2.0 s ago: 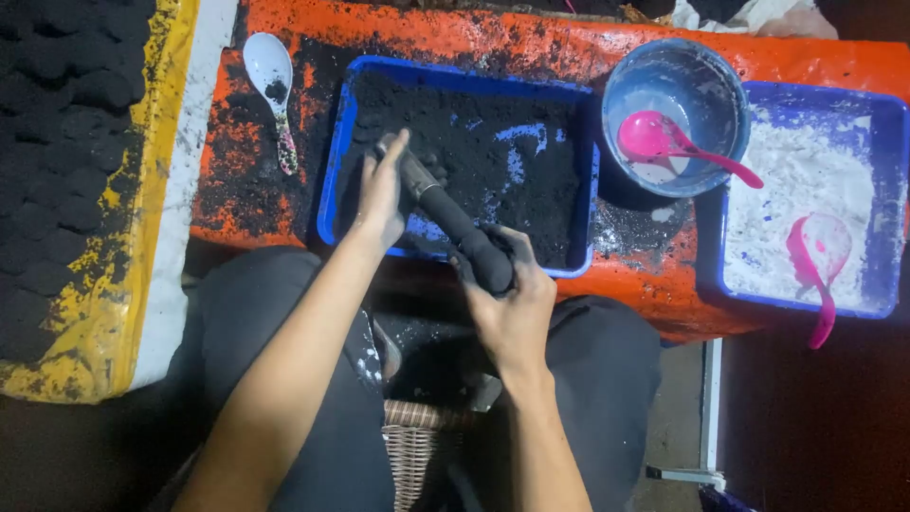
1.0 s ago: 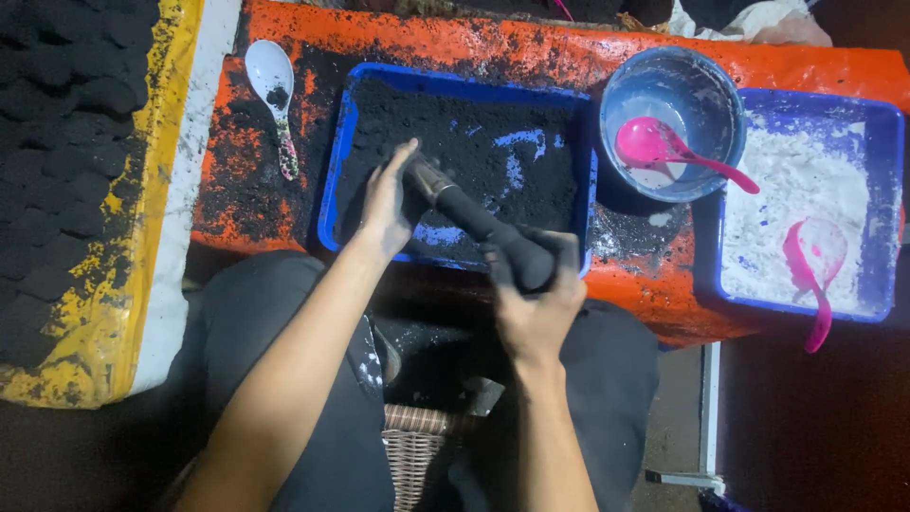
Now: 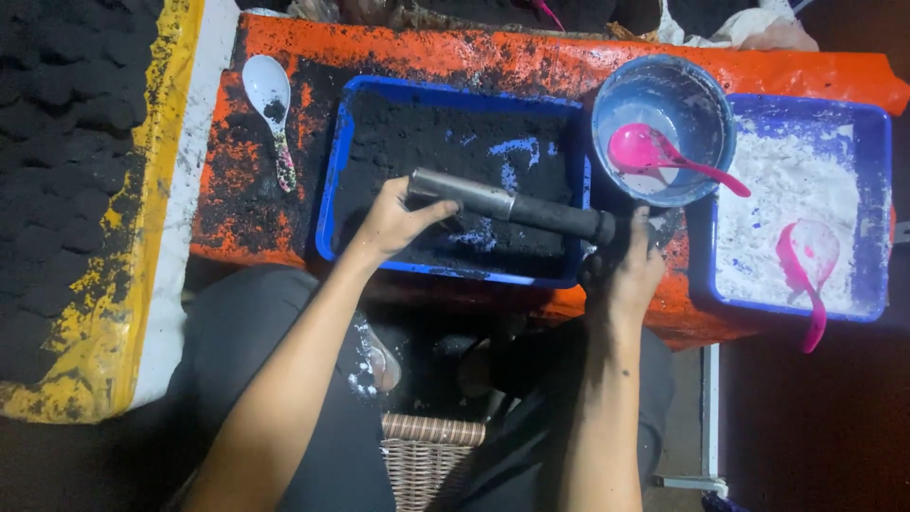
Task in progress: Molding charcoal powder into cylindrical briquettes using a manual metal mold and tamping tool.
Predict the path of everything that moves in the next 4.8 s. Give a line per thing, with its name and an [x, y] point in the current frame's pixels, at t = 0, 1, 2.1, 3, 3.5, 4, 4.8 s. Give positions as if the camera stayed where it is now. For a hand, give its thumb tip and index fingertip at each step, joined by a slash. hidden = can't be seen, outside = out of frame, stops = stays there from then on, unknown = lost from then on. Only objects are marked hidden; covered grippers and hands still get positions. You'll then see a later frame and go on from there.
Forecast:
metal tube mold: [461, 193] [478, 189] [455, 194] [440, 216] [420, 200] [403, 205] [341, 115]
black tamping rod: [572, 220] [587, 216] [563, 214] [539, 222] [512, 225] [503, 230] [540, 191]
left hand: [459, 206]/[456, 196] [447, 178]/[445, 162] [442, 187]/[447, 204] [441, 233]/[453, 198] [407, 214]/[440, 183] [385, 217]/[416, 194] [377, 123]/[345, 122]
right hand: [643, 207]/[603, 232] [653, 202]/[632, 221] [630, 198]/[606, 224] [576, 216]/[588, 213] [580, 223]/[567, 259] [536, 251]/[546, 229] [559, 230]/[604, 187]

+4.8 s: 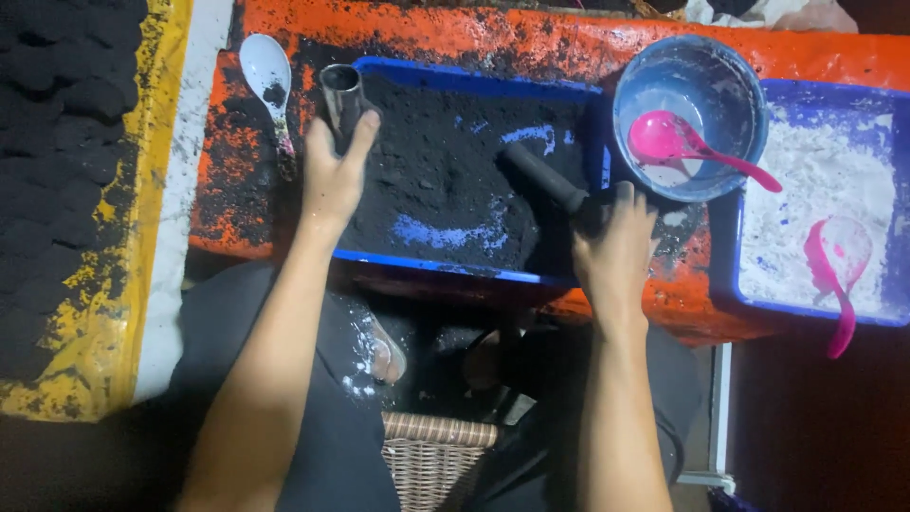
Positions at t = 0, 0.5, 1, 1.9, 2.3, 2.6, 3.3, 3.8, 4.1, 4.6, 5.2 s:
metal tube mold: [343, 102] [345, 102] [347, 95] [336, 97] [398, 139] [438, 164] [473, 185] [472, 175] [471, 171] [470, 173] [462, 169]
black tamping rod: [555, 185] [534, 178] [534, 178] [534, 178] hidden hidden hidden hidden hidden hidden [503, 182]
left hand: [381, 113]/[347, 110] [380, 113]/[365, 122] [386, 102]/[369, 110] [372, 100]/[343, 101] [428, 148]/[401, 123] [460, 179]/[440, 144] [482, 200]/[470, 157] [469, 203]/[458, 149] [480, 198]/[469, 145] [475, 201]/[477, 167] [468, 207]/[459, 182]
right hand: [575, 228]/[626, 183] [418, 225]/[444, 132] [406, 184]/[396, 138] [410, 191]/[405, 155] [486, 84]/[473, 93] [504, 68]/[486, 101] [555, 59]/[529, 70] [541, 68]/[499, 88] [512, 60]/[482, 95] [496, 93]/[485, 118] [533, 253]/[538, 242]

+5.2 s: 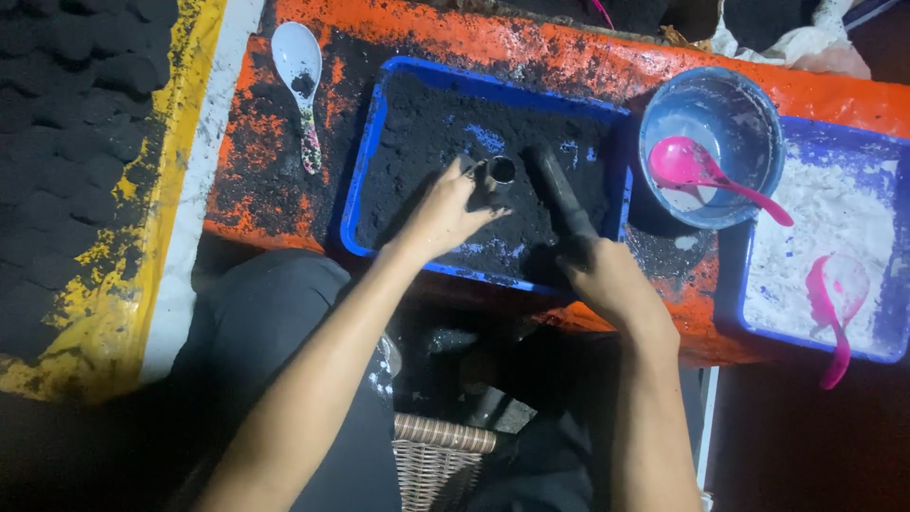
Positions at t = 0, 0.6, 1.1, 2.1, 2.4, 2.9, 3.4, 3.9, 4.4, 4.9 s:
metal tube mold: [496, 179] [485, 177] [484, 176] [483, 179] [482, 177] [495, 176] [497, 182] [499, 176] [491, 177] [478, 174]
black tamping rod: [563, 202] [542, 134] stops
left hand: [499, 217]/[492, 191] [492, 211]/[491, 171] [492, 211]/[489, 180] [489, 211]/[487, 189] [492, 207]/[487, 185] [499, 213]/[489, 179] [488, 210]/[495, 191] [501, 212]/[489, 174] [502, 214]/[491, 181] [498, 213]/[479, 186]
right hand: [561, 268]/[565, 257] [502, 213]/[539, 155] [559, 252]/[562, 219] [404, 260]/[406, 258] [436, 260]/[440, 255] [628, 124]/[606, 134] [574, 103]/[535, 113] [547, 155]/[553, 143] [484, 277]/[494, 250] [389, 253]/[394, 256]

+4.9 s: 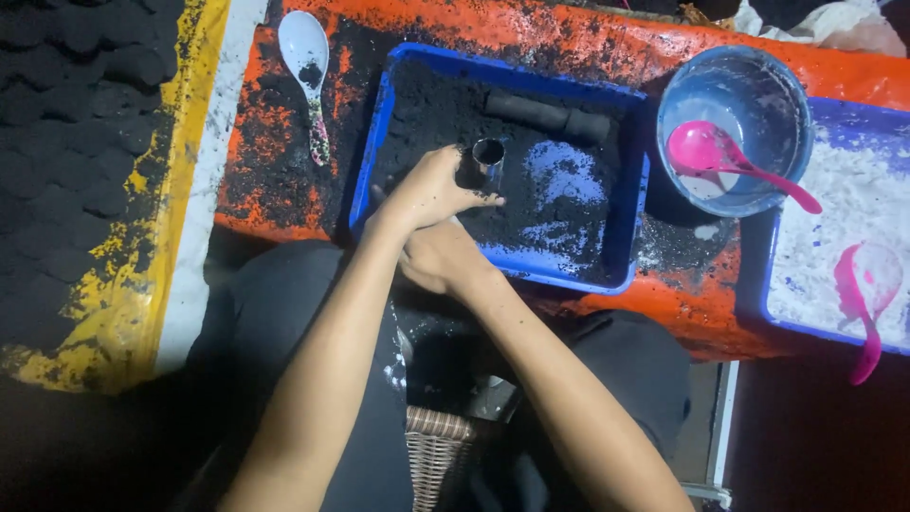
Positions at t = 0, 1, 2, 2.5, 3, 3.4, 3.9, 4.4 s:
metal tube mold: [486, 161] [504, 163] [498, 168] [496, 164] [496, 164] [497, 168] [497, 167] [509, 170]
left hand: [507, 201]/[487, 174] [512, 200]/[500, 175] [504, 200]/[494, 177] [509, 194]/[497, 174] [515, 196]/[501, 173] [514, 202]/[498, 184] [513, 199]/[501, 185] [513, 197]/[509, 185]
right hand: [396, 243]/[402, 246] [603, 108]/[569, 132] [543, 186]/[547, 139] [509, 277]/[495, 254] [444, 256]/[466, 224] [411, 251]/[416, 246] [505, 242]/[504, 234] [618, 86]/[568, 107]

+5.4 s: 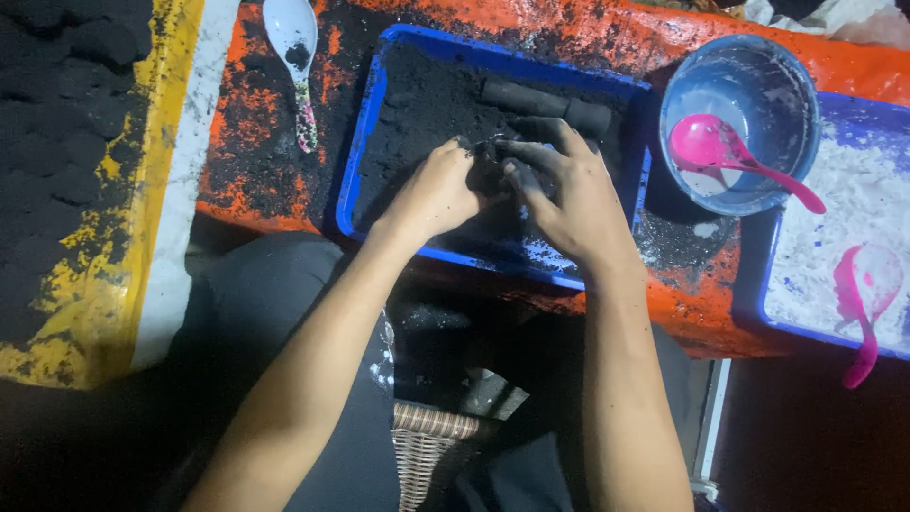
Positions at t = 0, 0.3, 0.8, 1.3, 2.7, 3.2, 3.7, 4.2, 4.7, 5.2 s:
metal tube mold: [493, 164] [492, 162] [499, 158] [502, 161] [489, 176] [480, 185] [476, 185] [479, 182] [482, 180] [488, 182]
black tamping rod: [546, 107] [546, 107] [546, 107] [528, 108] [518, 121] [469, 154] [443, 153] [449, 148] [463, 142] [478, 152]
left hand: [476, 188]/[479, 179] [473, 190]/[476, 182] [493, 191]/[486, 181] [506, 198]/[503, 167] [505, 193]/[488, 177] [494, 202]/[484, 180] [482, 202]/[478, 186] [486, 200]/[480, 179] [481, 193]/[482, 174] [497, 194]/[483, 182]
right hand: [500, 170]/[505, 149] [504, 170]/[511, 148] [528, 155]/[531, 140] [551, 143]/[574, 128] [573, 112]/[586, 83] [531, 152]/[532, 155] [491, 135]/[501, 144] [502, 159]/[507, 147] [511, 151]/[510, 130] [509, 136]/[508, 144]

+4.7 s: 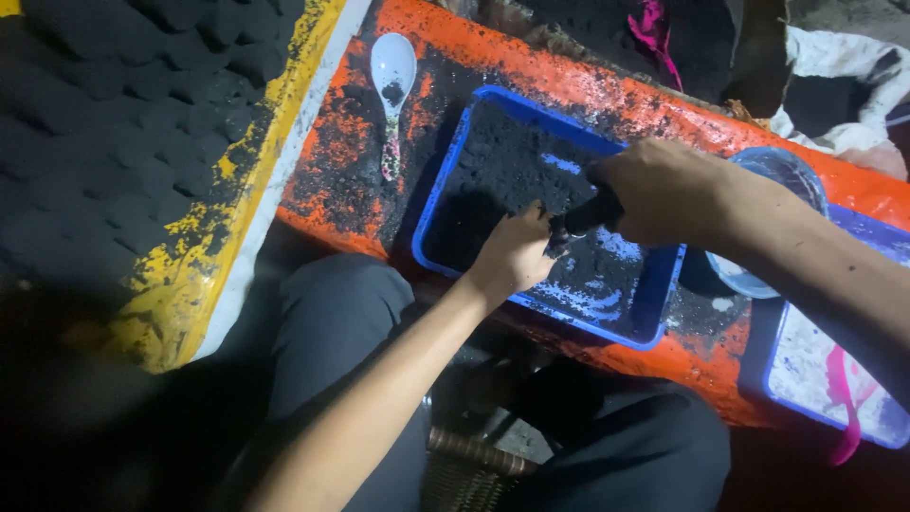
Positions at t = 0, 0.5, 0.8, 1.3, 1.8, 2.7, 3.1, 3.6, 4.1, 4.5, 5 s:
metal tube mold: [556, 235] [563, 238] [556, 241] [590, 253] [569, 250] [548, 251] [558, 254] [575, 272] [677, 263] [673, 259] [696, 271]
black tamping rod: [591, 213] [603, 224] [589, 240] [679, 284] [596, 350] [570, 349] [572, 350] [580, 347] [655, 334] [660, 334] [676, 343]
cylindrical charcoal briquette: hidden hidden hidden hidden hidden hidden hidden [581, 201] [581, 201] [563, 193] [533, 178]
left hand: [554, 246]/[554, 229] [570, 249]/[558, 237] [554, 263]/[553, 232] [549, 251]/[551, 201] [601, 215]/[548, 208] [578, 231]/[562, 241] [589, 238]/[571, 246] [607, 269]/[584, 278] [585, 220]/[560, 177] [562, 209]/[577, 172] [553, 222]/[546, 174]
right hand: [622, 225]/[618, 206] [621, 212]/[614, 217] [611, 250]/[624, 244] [700, 289]/[719, 311] [589, 364]/[596, 346] [550, 366]/[573, 352] [553, 358]/[570, 349] [567, 337]/[564, 326] [650, 321]/[618, 315] [652, 317]/[624, 317] [667, 323]/[637, 332]

